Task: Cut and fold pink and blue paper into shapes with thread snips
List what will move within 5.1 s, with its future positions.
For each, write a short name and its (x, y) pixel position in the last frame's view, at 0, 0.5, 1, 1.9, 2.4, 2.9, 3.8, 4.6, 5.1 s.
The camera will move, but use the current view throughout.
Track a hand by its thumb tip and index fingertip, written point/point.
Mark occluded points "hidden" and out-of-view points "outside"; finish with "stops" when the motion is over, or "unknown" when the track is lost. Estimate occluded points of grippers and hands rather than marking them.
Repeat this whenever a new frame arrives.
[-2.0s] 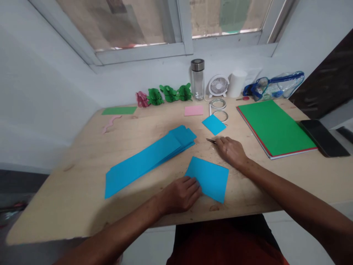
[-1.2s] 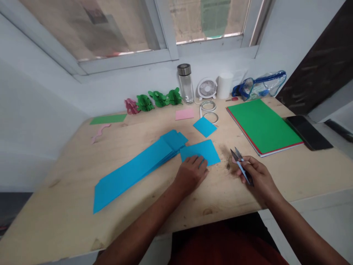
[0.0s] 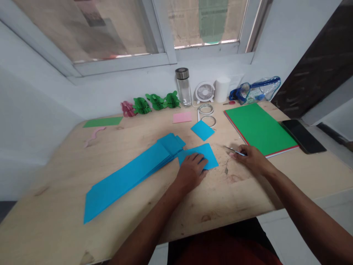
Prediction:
thread snips with light blue handles: (236, 152) (233, 121) (238, 166) (225, 179) (225, 180) (225, 179) (223, 176) (225, 172) (225, 171)
small pink paper scrap: (231, 149) (229, 135) (227, 123) stops
left hand: (206, 172)/(208, 164) (207, 171)/(208, 163) (207, 168)/(206, 166) (207, 167)/(206, 168) (207, 167)/(206, 169) (210, 168)/(208, 157) (204, 166)/(209, 153) (204, 166)/(210, 155) (205, 168)/(213, 156)
right hand: (232, 155)/(239, 158) (227, 122)/(231, 124) (233, 167)/(228, 174) (220, 178)/(216, 181) (220, 179)/(216, 182) (220, 176)/(217, 179) (218, 172)/(216, 176) (220, 170)/(218, 175) (220, 171)/(220, 176)

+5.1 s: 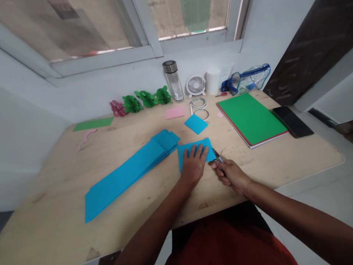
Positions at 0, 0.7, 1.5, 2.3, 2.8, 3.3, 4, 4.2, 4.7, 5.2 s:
thread snips with light blue handles: (220, 161) (227, 159) (228, 166) (223, 162) (222, 161) (221, 157) (219, 168) (219, 172) (218, 177) (217, 178)
folded blue paper rectangle: (196, 154) (197, 154) (197, 153) (197, 155) (198, 155) (198, 155) (197, 173) (197, 178) (196, 185) (195, 189)
left hand: (201, 160)/(208, 148) (209, 162)/(206, 149) (206, 157)/(208, 154) (207, 159)/(209, 156) (203, 153)/(204, 145) (206, 142)/(205, 137) (198, 148)/(195, 155) (197, 153)/(193, 158) (198, 159)/(194, 165) (198, 161)/(195, 169)
right hand: (214, 161)/(215, 166) (224, 158)/(222, 164) (225, 166)/(222, 171) (217, 161)/(217, 164) (216, 157)/(219, 161) (216, 159)/(220, 164) (213, 169)/(220, 180) (215, 173)/(224, 188) (215, 177)/(226, 195) (215, 177)/(226, 195)

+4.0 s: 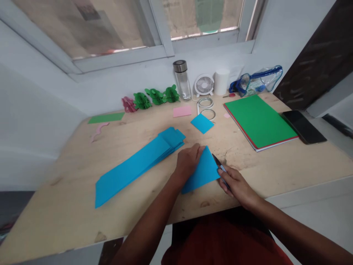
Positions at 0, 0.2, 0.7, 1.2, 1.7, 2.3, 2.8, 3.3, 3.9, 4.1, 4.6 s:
thread snips with light blue handles: (222, 169) (222, 172) (220, 177) (219, 178) (219, 177) (230, 165) (226, 171) (219, 167) (219, 166) (224, 163) (232, 155)
folded blue paper rectangle: (200, 172) (199, 176) (198, 183) (197, 186) (198, 188) (191, 187) (189, 178) (190, 177) (189, 177) (189, 181) (185, 177)
tiny white tape scrap: hidden hidden hidden hidden hidden hidden hidden hidden (212, 175) (214, 172) (223, 161)
left hand: (202, 147)/(199, 154) (201, 152)/(197, 157) (201, 158)/(197, 163) (202, 160)/(198, 168) (204, 162)/(198, 172) (198, 162)/(193, 170) (189, 156)/(188, 162) (183, 154)/(184, 159) (181, 153)/(183, 160) (185, 154)/(184, 161) (201, 155)/(202, 157)
right hand: (216, 169)/(223, 180) (218, 172)/(226, 188) (218, 177)/(228, 196) (217, 177)/(227, 196) (216, 173)/(226, 192) (229, 163)/(222, 170) (217, 179)/(216, 176) (208, 176)/(211, 179) (211, 175)/(214, 178) (214, 170)/(218, 174) (224, 161)/(225, 164)

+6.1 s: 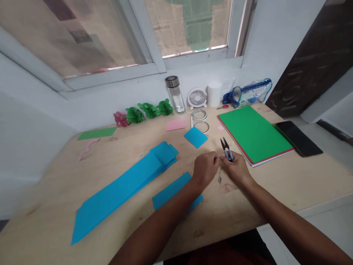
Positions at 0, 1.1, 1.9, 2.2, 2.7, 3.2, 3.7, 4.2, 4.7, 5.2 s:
thread snips with light blue handles: (227, 151) (234, 141) (236, 143) (234, 143) (234, 144) (210, 164) (211, 168) (212, 164) stops
tiny white tape scrap: (220, 158) (224, 147) hidden hidden hidden hidden hidden hidden hidden hidden
left hand: (217, 159)/(219, 162) (223, 150)/(224, 150) (223, 104)/(220, 105) unknown
right hand: (220, 156)/(223, 161) (225, 146)/(226, 150) (226, 144)/(222, 151) (226, 144)/(220, 153) (225, 148)/(223, 152) (208, 169)/(210, 172) (213, 173)/(215, 169) (214, 168)/(215, 162) stops

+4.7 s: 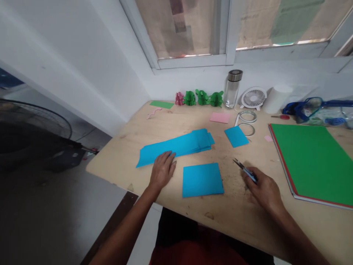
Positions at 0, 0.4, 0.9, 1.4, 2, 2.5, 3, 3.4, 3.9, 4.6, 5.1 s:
thread snips with light blue handles: (245, 171) (246, 171) (243, 170) (242, 170) (237, 167) (229, 161) stops
folded blue paper rectangle: (202, 180) (202, 180) (202, 180) (202, 180) (202, 180) (202, 180) (201, 182) (203, 174) (203, 166) (204, 160) (204, 160)
long blue paper strip: (169, 148) (169, 148) (169, 148) (169, 148) (167, 150) (166, 151) (165, 152) (165, 154) (157, 157) (198, 205) (200, 195)
left hand: (176, 164)/(176, 155) (176, 165)/(177, 157) (175, 164)/(176, 157) (174, 159)/(176, 158) (178, 156)/(176, 158) (182, 157)/(178, 157) (178, 160)/(178, 163) (169, 158)/(172, 158) (143, 171)/(147, 163) (181, 230)/(187, 230) (191, 211)/(194, 191)
right hand: (246, 175)/(245, 172) (245, 174)/(245, 172) (244, 176)/(246, 170) (244, 177)/(245, 170) (240, 174)/(242, 168) (229, 164)/(232, 160) (201, 202)/(199, 186) (199, 191)/(197, 183) (195, 184)/(194, 171) (215, 240)/(210, 236) (214, 206)/(217, 213)

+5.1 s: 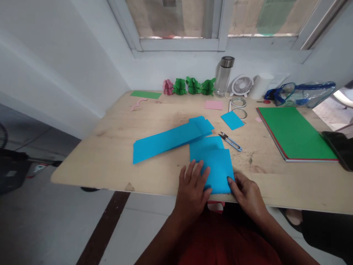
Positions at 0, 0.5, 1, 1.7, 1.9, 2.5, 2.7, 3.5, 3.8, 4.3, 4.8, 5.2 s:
right hand: (229, 179)/(230, 186) (230, 177)/(228, 163) (228, 174)/(225, 165) (227, 174)/(225, 165) (227, 173)/(225, 165) (227, 173)/(225, 165) (227, 173)/(225, 165) (226, 172)/(225, 165) (226, 172)/(225, 164) (219, 197)/(213, 188) (221, 205)/(214, 196) (217, 202)/(211, 189)

